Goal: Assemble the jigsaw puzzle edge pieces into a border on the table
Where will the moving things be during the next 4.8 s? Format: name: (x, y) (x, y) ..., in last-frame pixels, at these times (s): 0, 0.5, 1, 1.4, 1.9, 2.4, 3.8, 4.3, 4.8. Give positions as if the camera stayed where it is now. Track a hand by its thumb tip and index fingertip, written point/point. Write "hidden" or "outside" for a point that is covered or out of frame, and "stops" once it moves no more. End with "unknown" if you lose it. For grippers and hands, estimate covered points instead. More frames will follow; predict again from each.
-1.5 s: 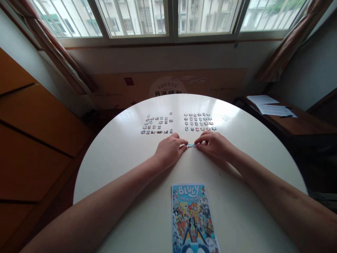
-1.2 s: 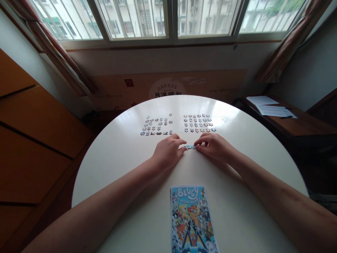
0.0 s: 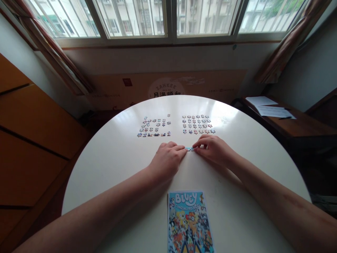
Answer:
left hand: (183, 156)/(189, 153) (170, 147)/(183, 145) (178, 150)/(183, 153) (175, 150)/(183, 150) (173, 149)/(183, 148) (173, 149)/(182, 152) (159, 139)/(164, 145) (164, 140)/(166, 140) (153, 156)/(149, 160)
right hand: (196, 148)/(193, 150) (196, 147)/(193, 148) (197, 149)/(194, 149) (198, 148)/(194, 149) (198, 148)/(194, 149) (200, 148)/(196, 147) (198, 143)/(196, 144) stops

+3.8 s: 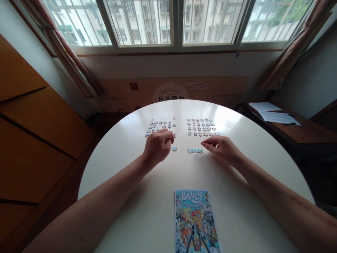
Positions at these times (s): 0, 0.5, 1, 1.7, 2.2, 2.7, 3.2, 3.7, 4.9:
left hand: (166, 140)/(172, 146) (170, 141)/(173, 141) (160, 156)/(156, 159) (161, 159)/(159, 164) (168, 149)/(168, 150) (171, 150)/(173, 151) (171, 150)/(173, 151) (166, 152)/(165, 155) (148, 121)/(145, 121)
right hand: (203, 144)/(201, 146) (204, 144)/(202, 146) (203, 144)/(201, 146) (202, 144)/(200, 146) (201, 145)/(199, 147) (200, 150)/(195, 151) (199, 150)/(195, 152) (199, 149)/(196, 151) (204, 139)/(201, 140)

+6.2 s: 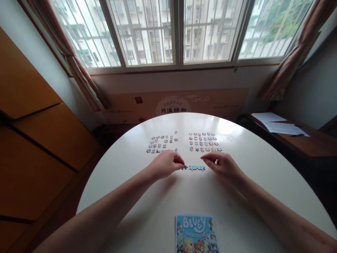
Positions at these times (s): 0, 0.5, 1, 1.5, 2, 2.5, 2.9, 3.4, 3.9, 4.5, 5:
left hand: (182, 167)/(185, 167) (182, 165)/(184, 167) (184, 165)/(185, 166) (185, 165)/(186, 166) (187, 164)/(188, 166) (187, 163)/(188, 165) (186, 166)/(191, 168) (188, 169)/(191, 172) (182, 166)/(189, 164) (186, 168)/(188, 172) (184, 168)/(188, 171)
right hand: (205, 160)/(201, 160) (203, 162)/(199, 163) (204, 162)/(201, 162) (202, 168)/(197, 168) (199, 169)/(196, 171) (198, 168)/(195, 171) (199, 168)/(195, 171) (199, 168)/(195, 171) (199, 168)/(195, 170) (204, 166)/(200, 167) (204, 167)/(200, 168)

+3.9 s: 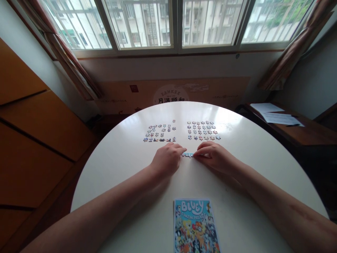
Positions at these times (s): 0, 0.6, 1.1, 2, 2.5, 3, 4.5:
left hand: (179, 154)/(186, 152) (183, 156)/(185, 160) (181, 156)/(185, 159) (175, 153)/(185, 152) (174, 152)/(180, 152) (178, 152)/(177, 151) unknown
right hand: (197, 156)/(192, 158) (202, 154)/(197, 155) (202, 155)/(197, 156) (203, 152)/(199, 153) (200, 157)/(196, 156) stops

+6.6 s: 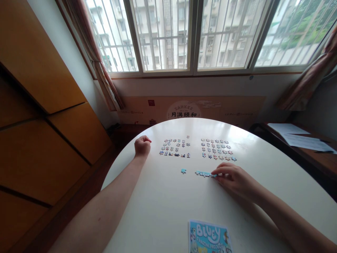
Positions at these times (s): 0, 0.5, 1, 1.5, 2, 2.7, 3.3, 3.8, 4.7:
light blue puzzle piece: (183, 171) (183, 171) (184, 171) (186, 171) (192, 173) (195, 171) stops
left hand: (148, 145)/(150, 143) (169, 155)/(174, 158) (180, 172)/(182, 172) (182, 171)/(184, 172) (189, 173)/(190, 172) (191, 172)/(192, 171) (191, 172)/(193, 171) (192, 172)/(195, 170) (192, 173)/(198, 177)
right hand: (217, 177)/(211, 177) (217, 177)/(211, 177) (216, 176)/(210, 176) (209, 177)/(202, 172) (208, 180)/(199, 173) (208, 181)/(199, 174) (208, 179)/(199, 173) (208, 179)/(199, 172) (209, 177)/(200, 169)

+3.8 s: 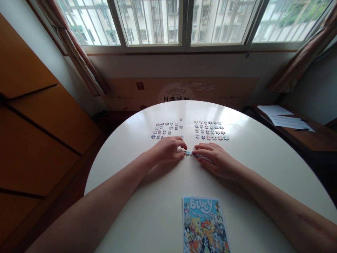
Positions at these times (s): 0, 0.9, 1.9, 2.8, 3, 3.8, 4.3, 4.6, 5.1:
left hand: (183, 153)/(187, 152) (184, 155)/(189, 158) (181, 151)/(185, 153) (182, 152)/(184, 153) (182, 151)/(183, 153) (187, 153)/(181, 156) (181, 148)/(177, 155) (178, 153)/(185, 155) (177, 154)/(188, 156)
right hand: (200, 160)/(191, 154) (201, 157)/(192, 150) (214, 152)/(210, 154) (212, 154)/(209, 156) (212, 152)/(209, 154) (208, 152)/(205, 152) (211, 150)/(206, 150) (211, 155)/(205, 157) (210, 156)/(205, 158)

